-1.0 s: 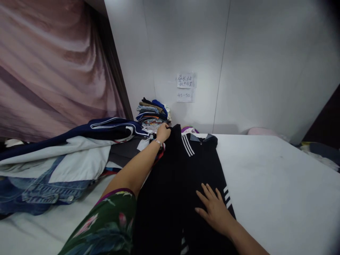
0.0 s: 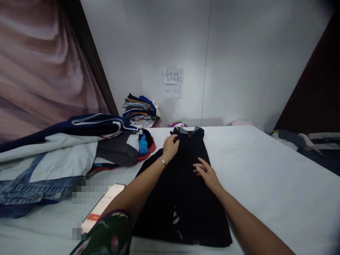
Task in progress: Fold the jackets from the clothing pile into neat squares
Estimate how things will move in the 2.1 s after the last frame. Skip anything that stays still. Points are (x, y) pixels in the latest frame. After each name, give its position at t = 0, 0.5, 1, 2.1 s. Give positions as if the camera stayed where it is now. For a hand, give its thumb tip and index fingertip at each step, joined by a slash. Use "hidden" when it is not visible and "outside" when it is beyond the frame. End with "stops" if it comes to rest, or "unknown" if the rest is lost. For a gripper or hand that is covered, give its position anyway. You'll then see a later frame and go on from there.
black jacket with grey collar and white stripes: (183, 188) (179, 186) (179, 185) (171, 184)
left hand: (178, 141)/(178, 138) (189, 181)/(196, 177) (146, 184)/(150, 179) (137, 193)/(140, 186)
right hand: (197, 166)/(197, 157) (229, 154)/(212, 153) (220, 160)/(222, 153) (202, 92)/(202, 92)

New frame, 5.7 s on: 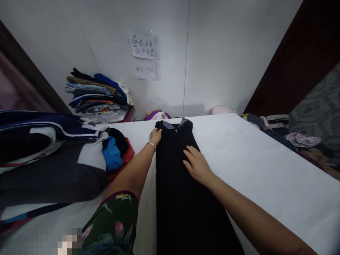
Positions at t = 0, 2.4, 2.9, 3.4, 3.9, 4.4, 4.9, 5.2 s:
black jacket with grey collar and white stripes: (183, 188) (141, 213) (177, 182) (194, 185) (193, 186) stops
right hand: (185, 162)/(183, 152) (195, 137)/(198, 133) (277, 172)/(282, 166) (296, 191)/(291, 179) (291, 186)/(281, 180) (283, 191)/(275, 180) (274, 173)/(270, 173) (272, 177)/(267, 176)

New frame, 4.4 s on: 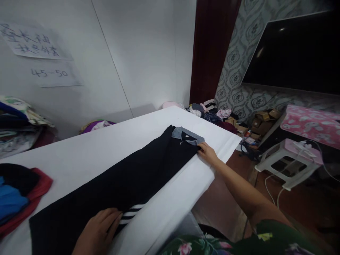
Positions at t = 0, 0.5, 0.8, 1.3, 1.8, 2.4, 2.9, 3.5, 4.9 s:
left hand: (119, 218)/(123, 215) (119, 221)/(125, 215) (118, 222)/(125, 216) (120, 222)/(125, 215) (120, 221)/(126, 215) (118, 219)/(122, 211) (94, 241)/(111, 219) (94, 234)/(97, 222) (88, 237)/(101, 221)
right hand: (200, 151)/(196, 146) (194, 142)/(193, 143) (192, 145)/(190, 146) (183, 138)/(180, 140) (172, 143)/(173, 138) (190, 159)/(184, 152) (166, 173)/(160, 165) (186, 157)/(180, 154) (177, 144)/(179, 144)

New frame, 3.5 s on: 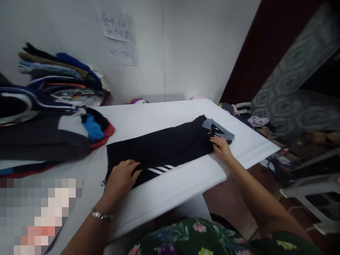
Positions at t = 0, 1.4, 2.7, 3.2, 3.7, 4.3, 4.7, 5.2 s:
left hand: (139, 169)/(140, 164) (132, 171)/(139, 166) (138, 171)/(141, 169) (137, 170)/(140, 169) (137, 170)/(140, 169) stops
right hand: (214, 144)/(208, 141) (205, 132)/(207, 133) (187, 144)/(186, 138) (202, 142)/(204, 135) (224, 134)/(223, 132) (221, 138)/(219, 138) (214, 141)/(214, 136) (198, 130)/(200, 124)

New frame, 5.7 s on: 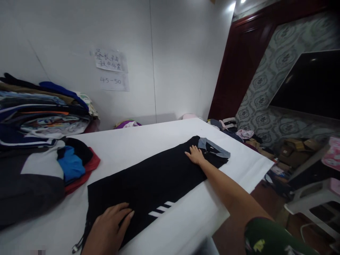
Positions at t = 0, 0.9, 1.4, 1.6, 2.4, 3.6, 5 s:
black jacket with grey collar and white stripes: (158, 181) (170, 178) (168, 179) (160, 181) (149, 184) (150, 183) (149, 179)
left hand: (131, 214)/(135, 212) (103, 193)/(88, 192) (115, 194)/(99, 197) (107, 193)/(92, 186) (123, 192)/(124, 183) (130, 188)/(122, 179) unknown
right hand: (186, 152)/(190, 147) (188, 154)/(191, 150) (188, 154)/(191, 150) (188, 155)/(191, 150) (181, 150)/(183, 146) (179, 163)/(180, 156) (213, 167)/(211, 166)

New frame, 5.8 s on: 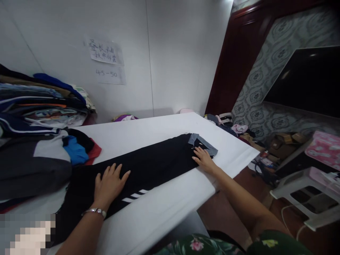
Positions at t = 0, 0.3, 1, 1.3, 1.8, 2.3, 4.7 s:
black jacket with grey collar and white stripes: (148, 169) (147, 169) (152, 170) (155, 169) (156, 168) (152, 170) (167, 158)
left hand: (128, 175)/(127, 169) (126, 174)/(126, 167) (128, 174)/(122, 167) (104, 175)/(92, 172) (88, 181)/(75, 187) (88, 181)/(76, 183) (131, 133)/(130, 127)
right hand: (194, 158)/(193, 152) (190, 158)/(189, 150) (162, 162)/(163, 153) (163, 162)/(164, 153) (162, 162)/(163, 154) (155, 171)/(153, 160) (133, 136)/(131, 128)

